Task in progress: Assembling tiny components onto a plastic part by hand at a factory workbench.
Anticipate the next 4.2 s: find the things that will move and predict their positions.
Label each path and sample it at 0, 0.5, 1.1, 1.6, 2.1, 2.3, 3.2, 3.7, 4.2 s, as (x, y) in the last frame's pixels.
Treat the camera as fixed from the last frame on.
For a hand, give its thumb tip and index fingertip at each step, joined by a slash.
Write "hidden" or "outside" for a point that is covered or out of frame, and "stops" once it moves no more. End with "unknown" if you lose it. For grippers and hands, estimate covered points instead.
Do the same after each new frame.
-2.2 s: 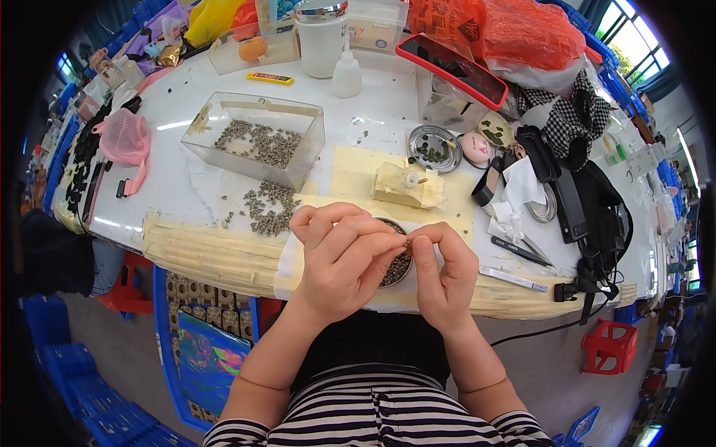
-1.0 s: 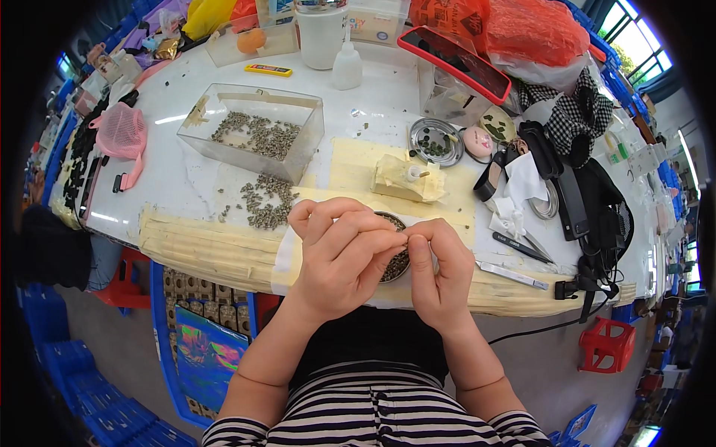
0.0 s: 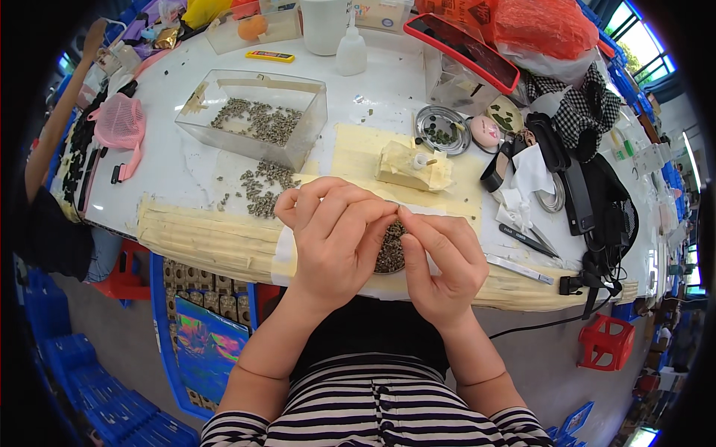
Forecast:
tiny metallic ornament piece: (398, 211) (407, 223) (405, 221) (410, 225) (401, 214) (406, 222) (405, 216) (409, 217) (239, 194)
left hand: (386, 216)/(388, 208) (397, 226)/(397, 217) (395, 225)/(394, 215) (400, 229)/(400, 220) (392, 221)/(391, 211) (397, 224)/(396, 215) unknown
right hand: (399, 235)/(401, 211) (406, 233)/(408, 221) (400, 233)/(402, 217) (409, 229)/(410, 220) (401, 236)/(405, 213) (402, 233)/(404, 214) (407, 231)/(411, 212) (417, 225)/(416, 209) (423, 230)/(419, 219)

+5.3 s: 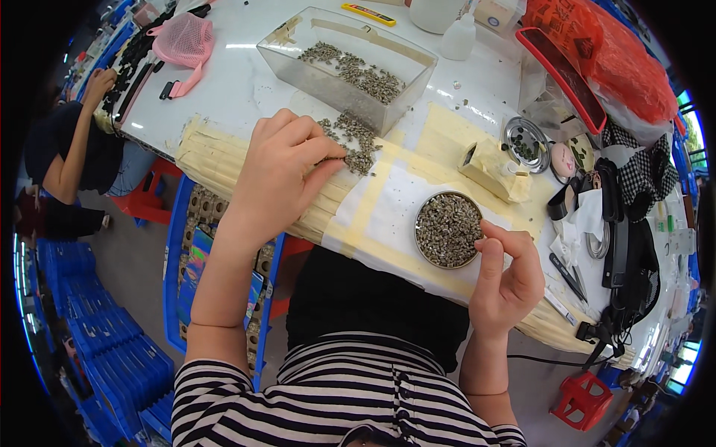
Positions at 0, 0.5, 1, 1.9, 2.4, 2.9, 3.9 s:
tiny metallic ornament piece: hidden (352, 150) (347, 149) (463, 216) (470, 227) (464, 229) (464, 235)
left hand: (336, 168)/(338, 154) (339, 159)/(344, 150) (341, 153)/(336, 149) (448, 219)/(461, 169) (457, 226)/(476, 181) (451, 233)/(464, 191) (454, 243)/(460, 234)
right hand: (481, 238)/(483, 228) (480, 240)/(482, 230) (480, 239)/(482, 229) (470, 235)/(478, 227) (465, 236)/(477, 232) (465, 238)/(473, 221) (461, 242)/(470, 227)

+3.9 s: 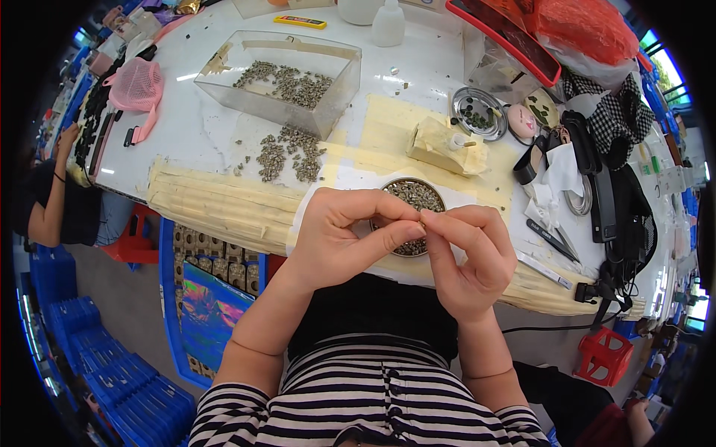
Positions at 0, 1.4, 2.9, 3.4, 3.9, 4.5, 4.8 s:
small wooden applicator stick: (469, 143) (469, 143) (473, 169) (470, 167) (473, 169) (461, 128) (461, 128)
tiny metallic ornament piece: (422, 220) (422, 206) (423, 187) (424, 187) (425, 188) (423, 198) (427, 210)
left hand: (412, 230)/(418, 220) (409, 216)/(412, 200) (411, 190)/(418, 176) unknown
right hand: (423, 228)/(423, 210) (427, 219)/(432, 188) (473, 174)/(483, 182) (469, 175)/(482, 181) (474, 173)/(484, 181) (478, 156)/(488, 149) (423, 210)/(426, 211)

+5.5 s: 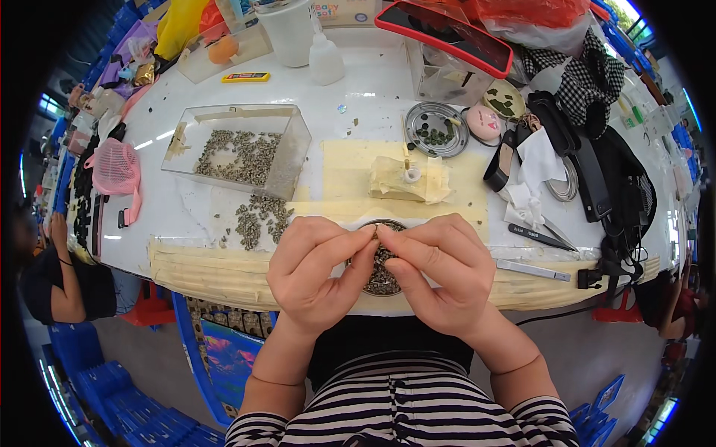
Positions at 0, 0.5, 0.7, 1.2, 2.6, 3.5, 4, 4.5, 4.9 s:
tiny metallic ornament piece: (376, 234) (393, 247) (377, 240) (392, 247) (392, 246) (393, 250) (385, 245) (376, 241) (390, 247)
left hand: (370, 239)/(369, 227) (383, 253)/(389, 240) (376, 244)/(376, 234) (383, 250)/(387, 241) (382, 250)/(387, 239) (381, 253)/(387, 242) (376, 248)/(379, 239) (376, 244)/(376, 234) (378, 251)/(384, 241)
right hand: (384, 260)/(383, 231) (397, 251)/(401, 244) (383, 261)/(386, 243) (393, 256)/(395, 239) (396, 250)/(392, 242) (394, 258)/(387, 250) (388, 260)/(385, 236) (383, 263)/(384, 244) (394, 255)/(387, 241)

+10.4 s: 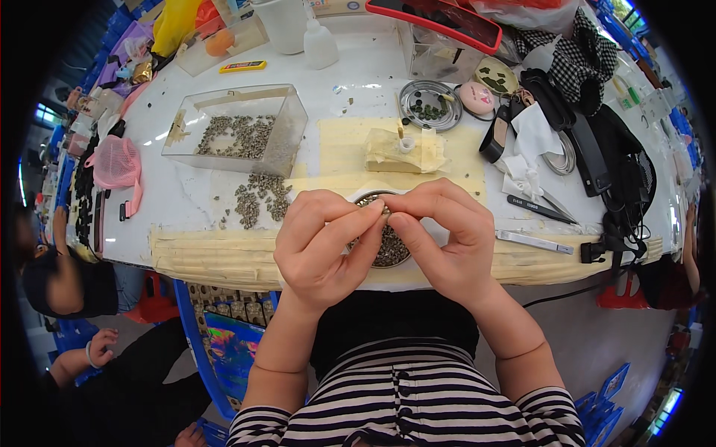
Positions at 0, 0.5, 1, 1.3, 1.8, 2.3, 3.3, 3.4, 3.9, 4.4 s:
tiny metallic ornament piece: (386, 210) (397, 205) (409, 204) (400, 204) (402, 205) (398, 208) (393, 205) stops
left hand: (377, 216)/(379, 202) (383, 213)/(386, 199) (394, 219)/(397, 205) (390, 212)/(390, 200) (390, 217)/(392, 207) (386, 217)/(389, 205) (384, 213)/(383, 202) (384, 211)/(380, 200) (383, 215)/(382, 203) (381, 209)/(378, 199)
right hand: (391, 219)/(388, 199) (403, 220)/(404, 206) (408, 215)/(408, 207) (407, 216)/(409, 204) (405, 212)/(408, 202) (401, 212)/(401, 202) (400, 217)/(403, 201) (398, 218)/(401, 202) (393, 216)/(394, 200) (399, 214)/(396, 198)

